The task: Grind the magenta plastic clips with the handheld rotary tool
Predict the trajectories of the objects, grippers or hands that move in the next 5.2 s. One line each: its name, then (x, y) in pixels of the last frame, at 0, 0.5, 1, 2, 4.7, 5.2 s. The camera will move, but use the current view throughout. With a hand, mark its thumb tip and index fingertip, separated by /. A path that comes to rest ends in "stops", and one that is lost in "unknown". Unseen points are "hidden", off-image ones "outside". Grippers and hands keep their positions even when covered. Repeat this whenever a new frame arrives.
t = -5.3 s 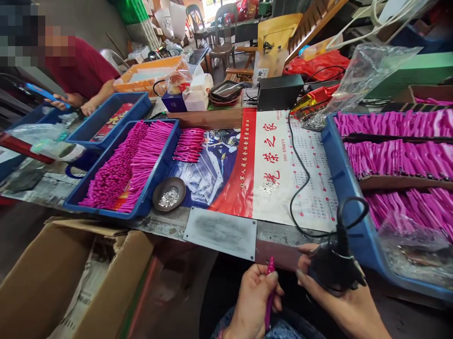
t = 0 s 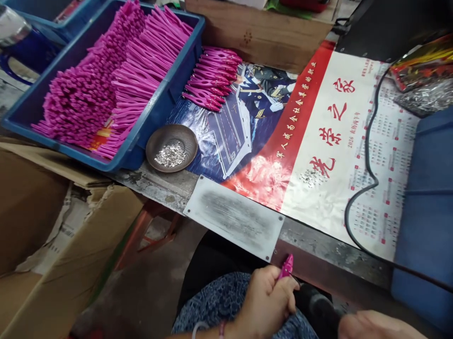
magenta plastic clip: (285, 273) (285, 272) (296, 289) (319, 323) (246, 164) (246, 164)
magenta plastic clip: hidden hidden hidden hidden (270, 154) (285, 296)
left hand: (296, 277)/(290, 298) (298, 278)/(291, 301) (301, 299)/(304, 288) (311, 333)/(319, 329) (284, 167)/(282, 152) (309, 313)/(293, 291)

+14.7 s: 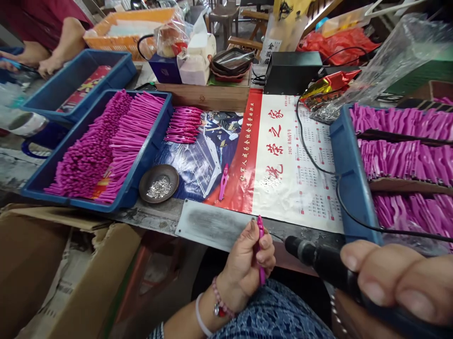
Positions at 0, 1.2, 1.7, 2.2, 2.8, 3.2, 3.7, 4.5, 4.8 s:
black and blue corded rotary tool: hidden (363, 305) (370, 296) (374, 289) (328, 256) (315, 252) (308, 249) (311, 250) (306, 248)
magenta plastic clip: (261, 250) (268, 258) (262, 256) (269, 273) (279, 286) (278, 280) stops
left hand: (260, 223)/(258, 236) (266, 230)/(275, 239) (262, 231)/(267, 239) (266, 244)/(276, 254) (279, 254)/(281, 263) (272, 249)/(280, 266) (277, 253)/(286, 266) stops

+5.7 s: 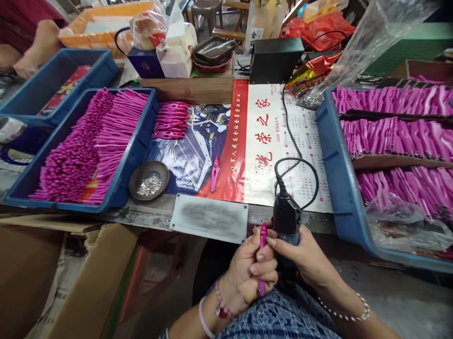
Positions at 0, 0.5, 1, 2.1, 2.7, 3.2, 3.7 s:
black and blue corded rotary tool: (285, 226) (326, 228) (310, 238) (298, 233) (296, 232) (347, 250) (324, 244)
magenta plastic clip: (263, 258) (264, 262) (268, 266) (266, 268) (266, 267) (259, 259) (261, 262)
left hand: (261, 229)/(271, 236) (260, 227)/(283, 238) (262, 236)/(275, 252) (263, 234)/(258, 270) (263, 231)/(276, 251) (262, 256)/(260, 266) (273, 260)/(266, 263)
right hand: (266, 236)/(265, 228) (293, 237)/(291, 222) (280, 252)/(279, 233) (273, 248)/(273, 234) (274, 243)/(273, 230) (307, 254)/(307, 233) (296, 255)/(293, 242)

